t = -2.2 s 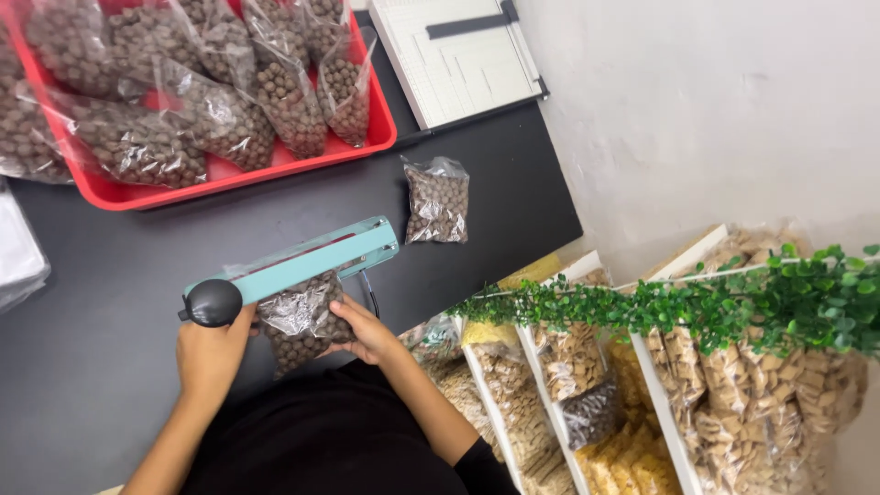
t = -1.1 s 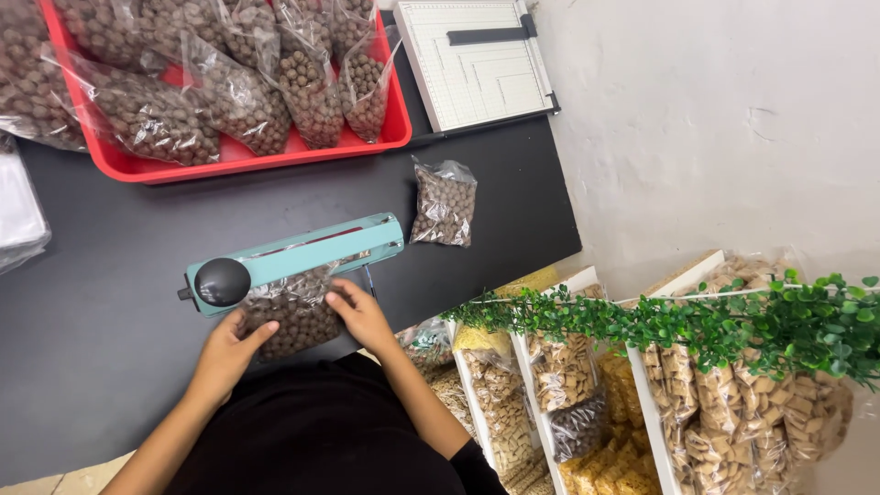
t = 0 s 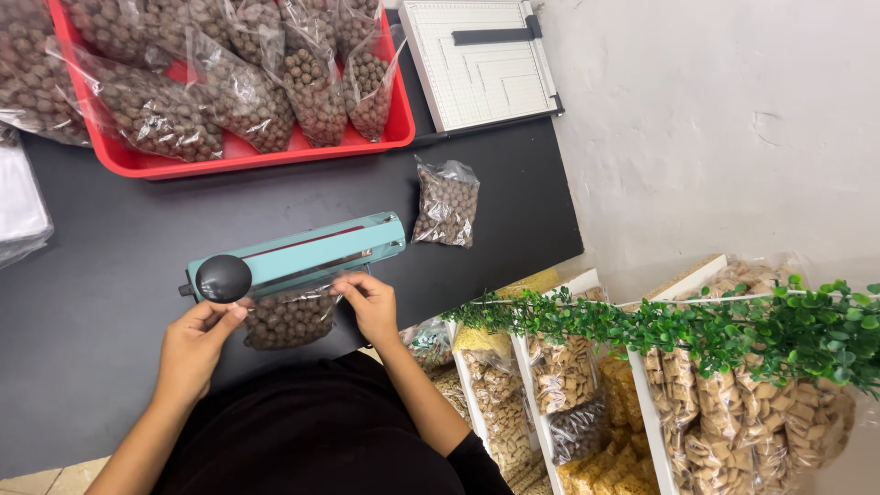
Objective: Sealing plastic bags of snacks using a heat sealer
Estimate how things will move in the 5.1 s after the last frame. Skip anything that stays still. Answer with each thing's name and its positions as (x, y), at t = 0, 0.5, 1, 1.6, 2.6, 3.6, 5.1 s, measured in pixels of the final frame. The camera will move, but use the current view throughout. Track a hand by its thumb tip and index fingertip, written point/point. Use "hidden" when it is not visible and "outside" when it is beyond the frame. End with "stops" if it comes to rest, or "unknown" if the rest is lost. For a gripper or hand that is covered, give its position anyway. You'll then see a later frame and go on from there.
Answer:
left hand: (244, 308)/(244, 309) (237, 318)/(208, 312) (212, 312)/(194, 306) (236, 307)/(209, 290) (228, 313)/(209, 281) (256, 285)/(276, 260) (255, 257)/(278, 252)
right hand: (336, 282)/(335, 281) (343, 299)/(342, 302) (334, 294)/(336, 286) (335, 301)/(345, 288) (335, 301)/(333, 302) (345, 262)/(342, 267) (324, 306)/(319, 299)

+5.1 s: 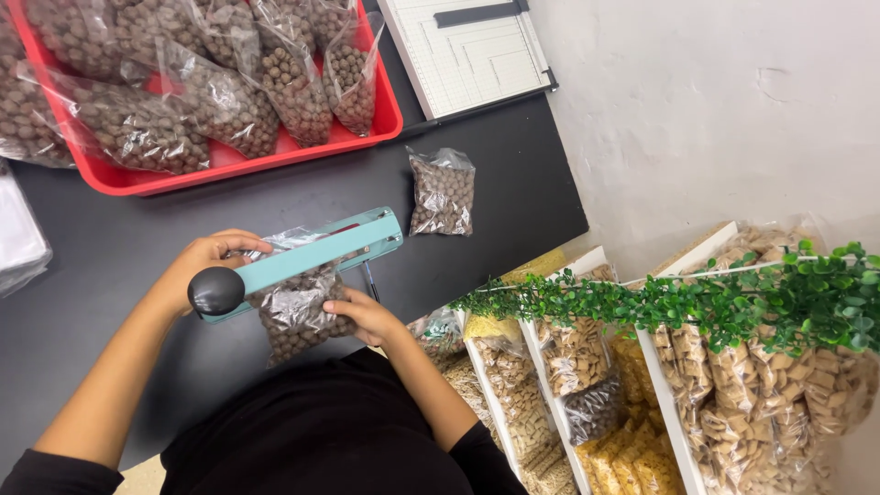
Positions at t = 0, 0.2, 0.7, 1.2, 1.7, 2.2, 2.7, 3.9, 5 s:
left hand: (248, 262)/(270, 255) (250, 260)/(270, 256) (307, 234)/(309, 223) (334, 233)/(321, 241) (330, 232)/(322, 238) (256, 261)/(240, 272) (247, 260)/(240, 276) (294, 319)/(294, 268) (325, 306)/(339, 233)

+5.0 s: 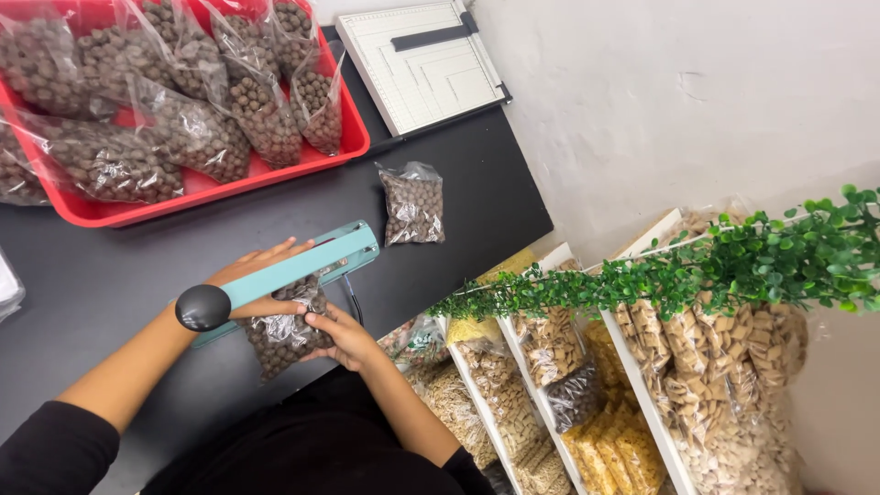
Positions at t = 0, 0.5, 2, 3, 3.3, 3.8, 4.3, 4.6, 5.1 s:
left hand: (306, 316)/(315, 245) (282, 279)/(309, 249) (280, 253)/(292, 238) (274, 241)/(280, 227) (224, 229)/(246, 219) (241, 283)/(221, 268) (204, 289)/(206, 270) (205, 288)/(210, 273) (204, 286)/(213, 274)
right hand: (305, 316)/(301, 302) (305, 315)/(302, 304) (310, 313)/(306, 303) (314, 311)/(309, 304) (310, 311)/(327, 304) (309, 313)/(304, 306) (312, 312)/(307, 305) (316, 313)/(313, 307) (308, 309)/(304, 305)

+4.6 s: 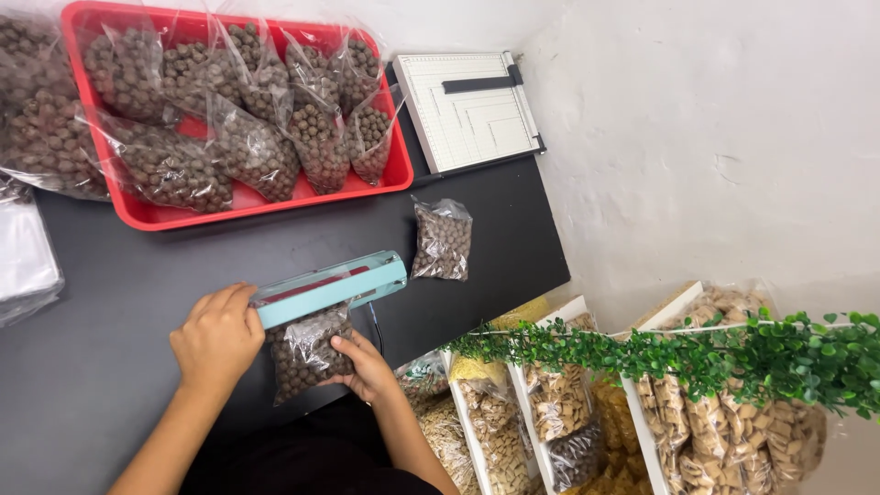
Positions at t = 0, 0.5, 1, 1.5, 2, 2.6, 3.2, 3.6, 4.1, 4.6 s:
clear bag of brown snack balls: (311, 352) (312, 351) (309, 352) (310, 347) (309, 351) (313, 356) (314, 353) (315, 356) (317, 354) (264, 391)
left hand: (247, 306)/(253, 291) (247, 304)/(256, 293) (245, 307)/(254, 297) (255, 306)/(278, 287) (236, 360)/(256, 371) (313, 361)/(304, 351) (310, 362)/(304, 350) (313, 365)/(307, 352) (314, 370)/(307, 353) (248, 402)/(249, 375)
right hand: (340, 339)/(335, 331) (334, 336)/(329, 329) (332, 337)/(327, 328) (333, 334)/(327, 325) (331, 343)/(345, 324) (356, 306)/(355, 304) (355, 301)/(350, 301) (354, 299)/(350, 303) (359, 297)/(355, 299) (283, 419)/(275, 369)

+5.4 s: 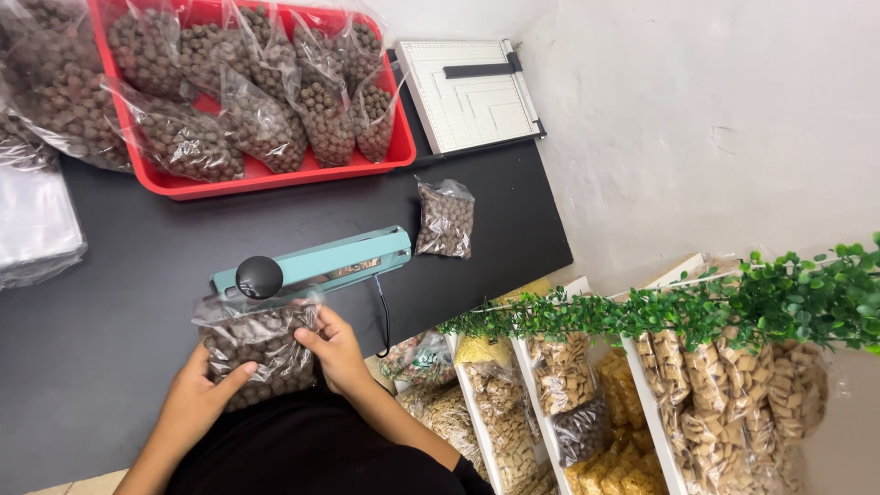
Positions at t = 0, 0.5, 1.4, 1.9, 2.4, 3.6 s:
clear bag of brown snack balls: (260, 349) (266, 347) (257, 350) (327, 347) (462, 218) (461, 210)
left hand: (251, 365)/(239, 332) (240, 359)/(234, 328) (255, 356)/(241, 324) (251, 354)/(266, 329) (237, 362)/(255, 351) (224, 365)/(243, 355)
right hand: (294, 331)/(293, 305) (335, 306)/(340, 289) (285, 376)/(274, 347) (344, 384)/(338, 337) (465, 249)/(480, 221) (422, 217)/(459, 190)

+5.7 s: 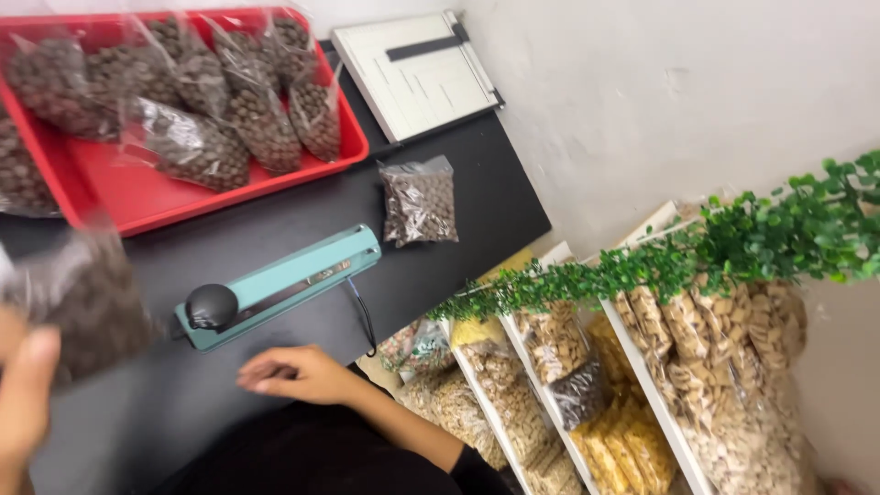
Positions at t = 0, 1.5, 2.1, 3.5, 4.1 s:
clear bag of brown snack balls: (80, 305) (268, 356) (267, 352) (267, 353) (280, 351)
left hand: (42, 327)/(33, 365) (208, 370)/(199, 392) (206, 369)/(200, 386) (264, 400)/(228, 334) (280, 395)/(254, 322)
right hand: (256, 390)/(241, 372) (313, 366)/(317, 355) (318, 347)/(327, 345) (319, 344)/(319, 344) (292, 392)/(292, 303)

